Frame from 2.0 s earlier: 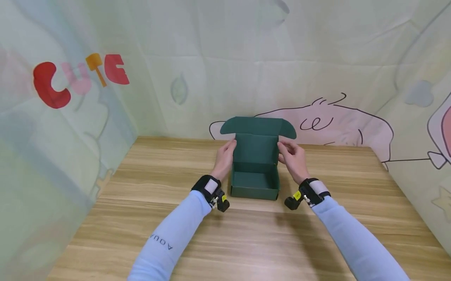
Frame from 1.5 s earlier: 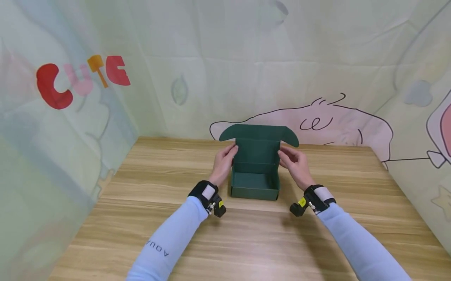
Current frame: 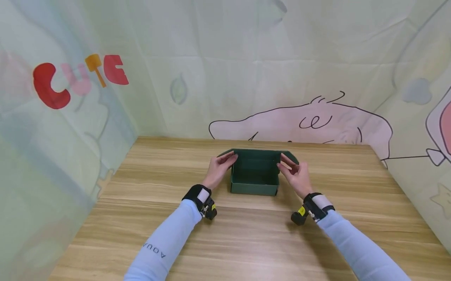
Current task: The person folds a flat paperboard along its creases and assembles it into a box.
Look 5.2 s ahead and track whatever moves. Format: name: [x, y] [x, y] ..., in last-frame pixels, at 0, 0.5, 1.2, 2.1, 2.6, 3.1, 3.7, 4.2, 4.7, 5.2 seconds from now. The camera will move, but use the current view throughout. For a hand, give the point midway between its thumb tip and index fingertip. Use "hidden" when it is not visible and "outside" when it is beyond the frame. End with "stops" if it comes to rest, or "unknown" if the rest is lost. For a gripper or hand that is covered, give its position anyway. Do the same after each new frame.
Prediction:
left hand: [241, 154] [243, 161] [240, 168] [226, 163] [235, 154] [242, 159] [243, 164] [242, 166] [242, 166] [248, 172]
right hand: [283, 160] [282, 165] [281, 172] [292, 169] [287, 155] [278, 161] [275, 165] [273, 168] [273, 170] [272, 171]

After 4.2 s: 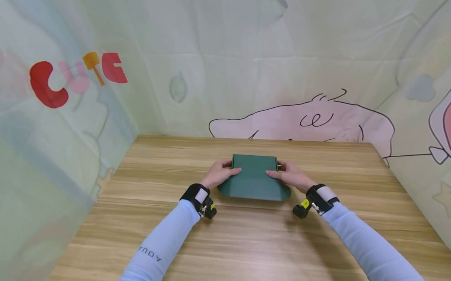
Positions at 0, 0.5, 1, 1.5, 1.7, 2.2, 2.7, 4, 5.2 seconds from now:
left hand: [242, 165] [242, 165] [248, 171] [247, 172] [250, 173] [249, 172] [248, 172] [246, 167] [242, 162]

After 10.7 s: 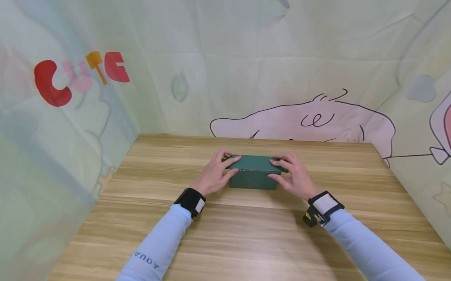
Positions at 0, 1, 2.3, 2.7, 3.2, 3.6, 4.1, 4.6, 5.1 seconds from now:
left hand: [245, 163] [242, 157] [239, 150] [239, 150] [238, 152] [240, 150] [240, 155] [238, 146] [241, 148]
right hand: [274, 169] [281, 161] [283, 145] [283, 145] [282, 149] [281, 152] [281, 158] [284, 148] [280, 150]

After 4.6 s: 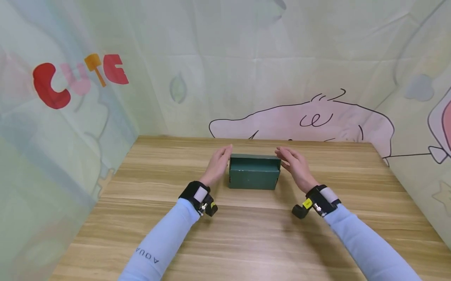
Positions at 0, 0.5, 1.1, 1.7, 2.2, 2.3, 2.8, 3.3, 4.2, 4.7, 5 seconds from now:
left hand: [237, 146] [240, 149] [240, 149] [240, 154] [238, 158] [237, 156] [241, 159] [239, 162] [238, 167] stops
right hand: [283, 148] [279, 150] [279, 152] [279, 156] [280, 161] [281, 159] [277, 159] [274, 165] stops

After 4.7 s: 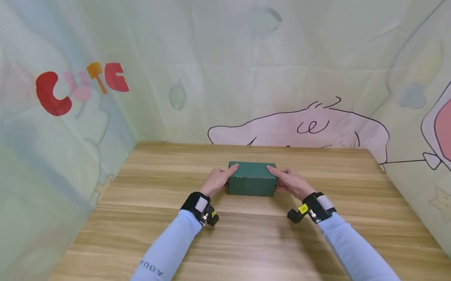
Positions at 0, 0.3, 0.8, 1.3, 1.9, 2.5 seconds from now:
left hand: [237, 173] [237, 173] [241, 172] [239, 168] [240, 165] [239, 172]

